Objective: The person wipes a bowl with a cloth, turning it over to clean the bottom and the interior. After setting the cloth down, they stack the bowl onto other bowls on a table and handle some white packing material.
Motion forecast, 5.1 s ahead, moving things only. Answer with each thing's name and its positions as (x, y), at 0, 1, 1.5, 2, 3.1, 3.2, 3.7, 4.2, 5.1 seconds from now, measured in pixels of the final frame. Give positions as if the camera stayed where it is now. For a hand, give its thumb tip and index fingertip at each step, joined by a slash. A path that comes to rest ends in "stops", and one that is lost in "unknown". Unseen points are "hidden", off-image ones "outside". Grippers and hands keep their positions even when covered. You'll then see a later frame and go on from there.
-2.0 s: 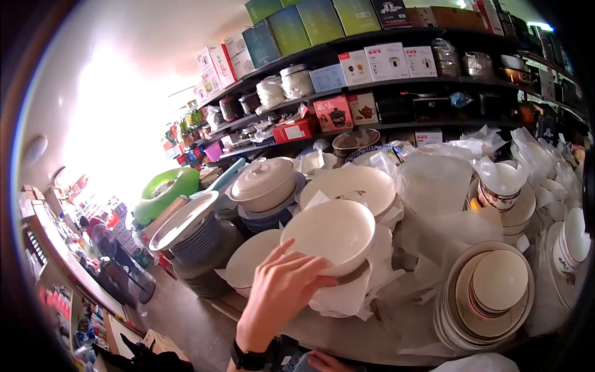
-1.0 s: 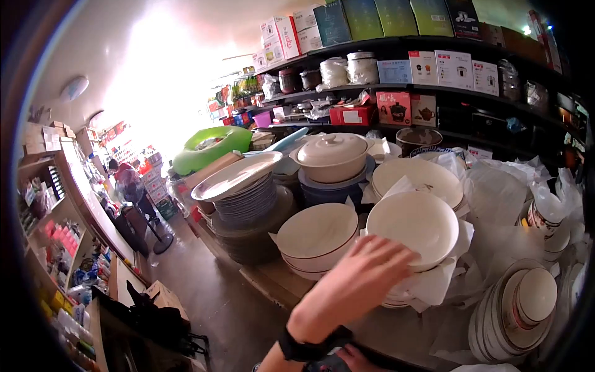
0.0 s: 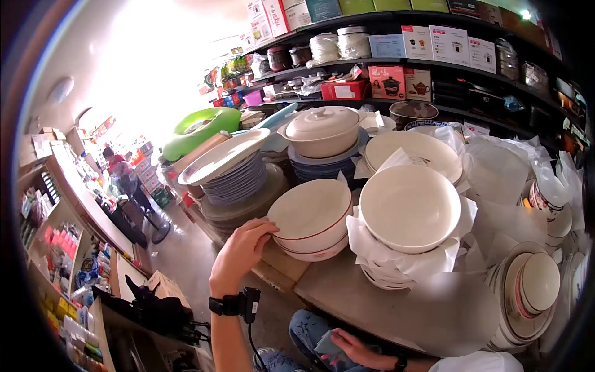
white packing sheet: (267, 221) (269, 209) (259, 213) (236, 182) (415, 202) (425, 201) (421, 183) (424, 188) (407, 193)
left hand: (264, 233)/(275, 226) (233, 184)/(231, 184) (253, 243)/(265, 219) (223, 190)/(231, 183) (366, 276)/(400, 221) (381, 283)/(400, 214) (453, 243)/(430, 188) (439, 200)/(427, 181) (332, 255)/(371, 230)
right hand: (332, 335)/(325, 337) (335, 336)/(327, 340) (336, 338)/(328, 341) (335, 338)/(328, 341) (337, 341)/(333, 335) (337, 340)/(334, 335) (341, 342)/(337, 330) (343, 346)/(338, 331) (340, 340)/(339, 336)

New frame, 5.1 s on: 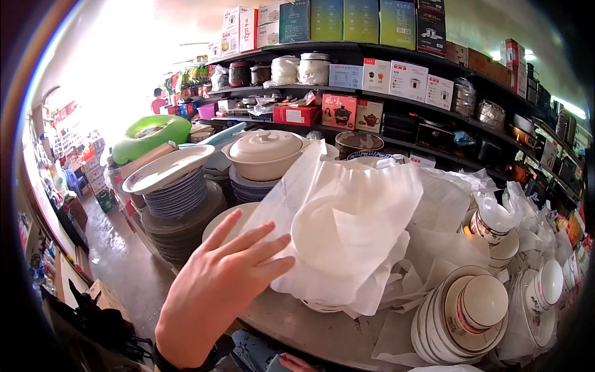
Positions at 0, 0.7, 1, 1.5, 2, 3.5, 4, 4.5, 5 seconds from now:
white packing sheet: (337, 221) (351, 216) (347, 223) (357, 219) (349, 215) (347, 215) (348, 217) (343, 222) (343, 226)
left hand: (262, 276)/(299, 255) (302, 270)/(317, 259) (269, 268)/(288, 264) (341, 263)/(328, 260) (374, 260)/(361, 240) (352, 255)/(350, 243) (356, 255)/(358, 246) (377, 247)/(353, 262) (378, 259)/(346, 260)
right hand: (280, 360)/(279, 356) (290, 359)/(288, 352) (293, 357)/(289, 349) (293, 356)/(290, 348) (294, 354)/(291, 345) (293, 352)/(291, 342) (292, 353)/(290, 342) (290, 357)/(286, 344) (288, 364)/(285, 347)

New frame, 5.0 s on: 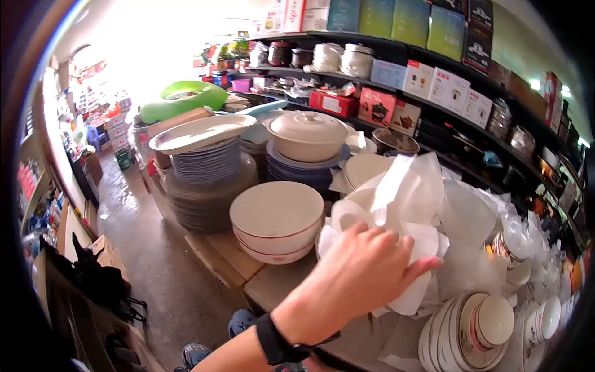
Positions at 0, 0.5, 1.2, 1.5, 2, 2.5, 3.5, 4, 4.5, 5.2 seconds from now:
white ceramic bowl: (372, 223) (372, 223) (366, 237) (370, 235) (386, 244) (405, 249) (416, 242) (416, 242) (416, 242) (413, 250)
white packing sheet: (390, 219) (390, 219) (375, 222) (377, 221) (391, 230) (405, 236) (406, 229) (406, 229) (406, 229) (407, 236)
stack of white bowls with paper liners: (394, 305) (394, 305) (357, 285) (355, 285) (361, 292) (373, 297) (380, 284) (380, 284) (380, 284) (374, 285)
gray-blue cloth: hidden hidden hidden (287, 367) hidden hidden hidden hidden hidden (392, 359)
left hand: (427, 259)/(393, 256) (335, 307)/(311, 272) (354, 305)/(346, 273) (351, 307)/(345, 271) (354, 310)/(348, 271) (374, 313)/(370, 277) (395, 333)/(401, 312) (422, 321)/(422, 292) (425, 313)/(429, 287) (356, 309)/(355, 282)
right hand: (292, 354)/(292, 335) (280, 347)/(276, 341) (281, 353)/(278, 337) (282, 347)/(276, 340) (288, 351)/(280, 340) (290, 350)/(282, 339) (313, 357)/(301, 348) (323, 358)/(310, 349) (327, 360)/(315, 353) (382, 361)/(386, 350)

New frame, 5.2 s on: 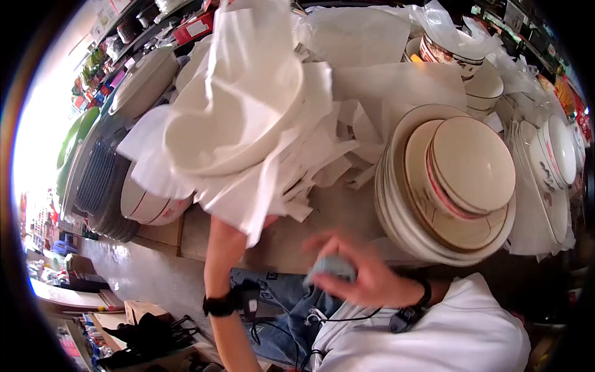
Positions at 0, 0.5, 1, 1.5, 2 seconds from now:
white ceramic bowl: (234, 119) (237, 115) (270, 110) (309, 108) (299, 83)
white packing sheet: (234, 104) (245, 93) (280, 95) (316, 91) (309, 70)
stack of white bowls with paper liners: (270, 177) (276, 175) (285, 174) (307, 174) (312, 156)
gray-blue cloth: (331, 270) (325, 212) (345, 219) (361, 225) (359, 189)
left hand: (267, 216)/(250, 185) (270, 215)/(230, 150) (267, 215)/(243, 149) (279, 208)/(262, 145) (305, 191)/(268, 125)
right hand: (317, 279)/(315, 261) (304, 195)/(331, 153) (334, 208)/(335, 191) (359, 196)/(366, 177) (340, 179)/(355, 159)

